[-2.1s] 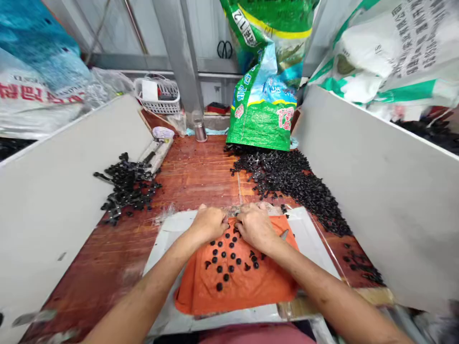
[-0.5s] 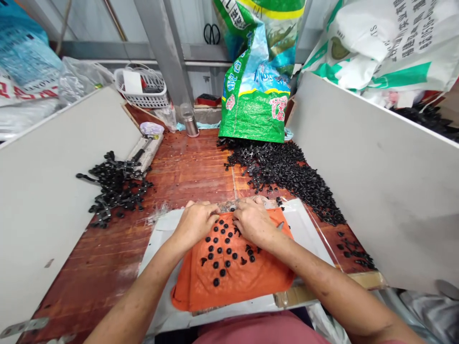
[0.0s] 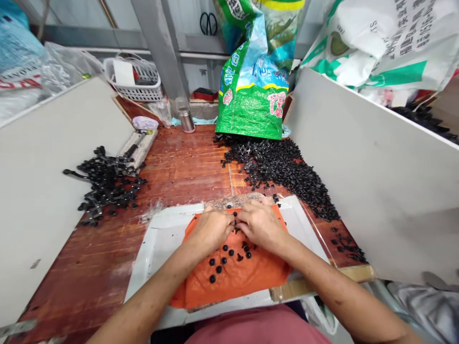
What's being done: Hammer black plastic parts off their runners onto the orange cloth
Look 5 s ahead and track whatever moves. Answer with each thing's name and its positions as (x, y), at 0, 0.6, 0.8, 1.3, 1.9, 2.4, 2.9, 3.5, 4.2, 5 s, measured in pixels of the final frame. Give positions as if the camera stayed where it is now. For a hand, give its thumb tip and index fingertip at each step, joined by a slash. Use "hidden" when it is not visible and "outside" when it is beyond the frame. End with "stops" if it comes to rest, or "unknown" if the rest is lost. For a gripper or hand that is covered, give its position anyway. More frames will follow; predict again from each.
left hand: (230, 224)/(230, 231) (219, 210)/(219, 216) (224, 212)/(226, 216) (227, 216)/(224, 225) (232, 218)/(231, 222) (241, 210)/(239, 216) (246, 210)/(243, 216) (253, 219)/(250, 224) (245, 224)/(241, 230) (226, 221)/(227, 224)
right hand: (237, 221)/(240, 224) (231, 221)/(234, 228) (239, 212)/(238, 216) (233, 213)/(235, 220) (253, 221)/(256, 221) (257, 211)/(257, 217) (258, 210)/(258, 216) (263, 219)/(261, 222) (251, 218)/(251, 221) (252, 214)/(251, 220)

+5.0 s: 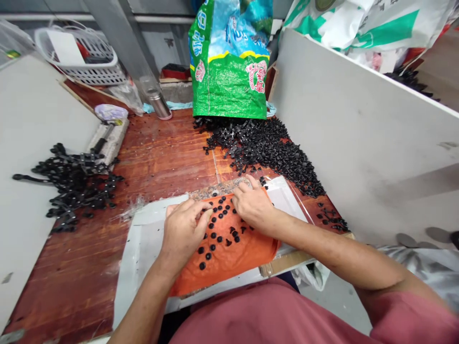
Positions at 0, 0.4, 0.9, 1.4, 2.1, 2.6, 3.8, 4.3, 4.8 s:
left hand: (208, 209)/(211, 212) (216, 199)/(217, 202) (224, 197)/(223, 203) (241, 209)/(238, 218) (239, 205)/(238, 206) (228, 224)/(229, 232) (229, 248)/(227, 259) (195, 231)/(196, 236) (179, 220)/(181, 223)
right hand: (237, 199)/(237, 205) (234, 195)/(237, 199) (242, 186)/(242, 187) (251, 208)/(251, 215) (251, 201)/(249, 203) (243, 213)/(247, 220) (219, 224)/(223, 228) (238, 237)/(242, 244) (225, 229)/(229, 236)

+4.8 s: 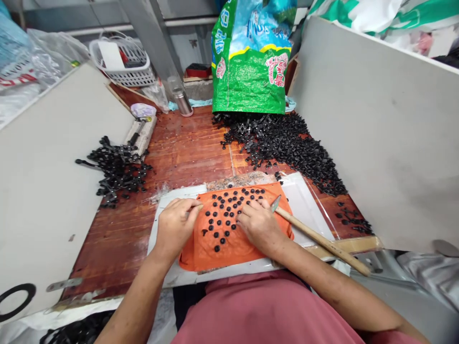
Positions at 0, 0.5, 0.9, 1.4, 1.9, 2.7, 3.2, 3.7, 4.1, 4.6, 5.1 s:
handful of small black plastic parts: hidden hidden hidden hidden hidden hidden (308, 152) (317, 148) (239, 230) (254, 234) (252, 231)
left hand: (199, 205)/(200, 208) (206, 207)/(209, 211) (200, 208)/(207, 206) (178, 232)/(178, 226) (181, 239)/(184, 233) unknown
right hand: (239, 218)/(242, 225) (274, 212)/(269, 212) (247, 215)/(253, 220) (273, 217)/(269, 216) (251, 210)/(251, 208) (321, 178)/(322, 180) (301, 157)/(305, 150) (300, 152)/(298, 149) (240, 238)/(239, 233) (261, 229)/(253, 227) (261, 236)/(261, 239)

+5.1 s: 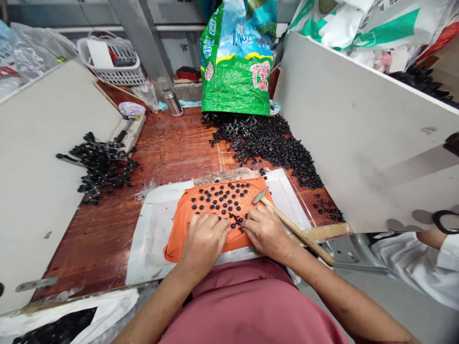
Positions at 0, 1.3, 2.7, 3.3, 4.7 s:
left hand: (227, 227)/(228, 226) (220, 226)/(222, 226) (229, 209)/(227, 217) (234, 214)/(232, 220) (241, 229)/(239, 231)
right hand: (244, 225)/(245, 229) (241, 222)/(241, 222) (244, 217)/(243, 219) (240, 216)/(243, 219) (253, 221)/(251, 221)

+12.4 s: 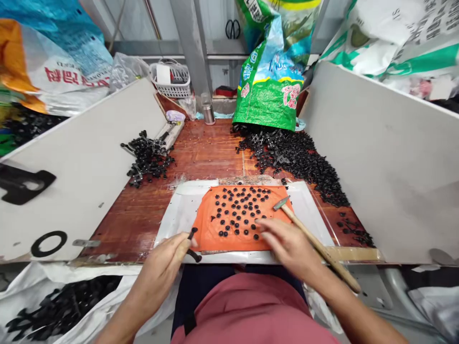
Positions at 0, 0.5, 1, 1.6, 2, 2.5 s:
small wooden-handled hammer: (314, 241) (311, 222) (300, 237) (295, 235) (294, 234) (290, 233)
black plastic runner with parts: (192, 245) (214, 236) (216, 239) (210, 231) (214, 238) (214, 241)
left hand: (190, 240)/(195, 244) (213, 233)/(208, 248) (219, 233)/(219, 232) (209, 228)/(207, 239) (213, 230)/(213, 243) (215, 232)/(210, 247)
right hand: (266, 234)/(256, 222) (309, 230)/(314, 232) (292, 238)/(289, 237) (287, 239)/(284, 237) stops

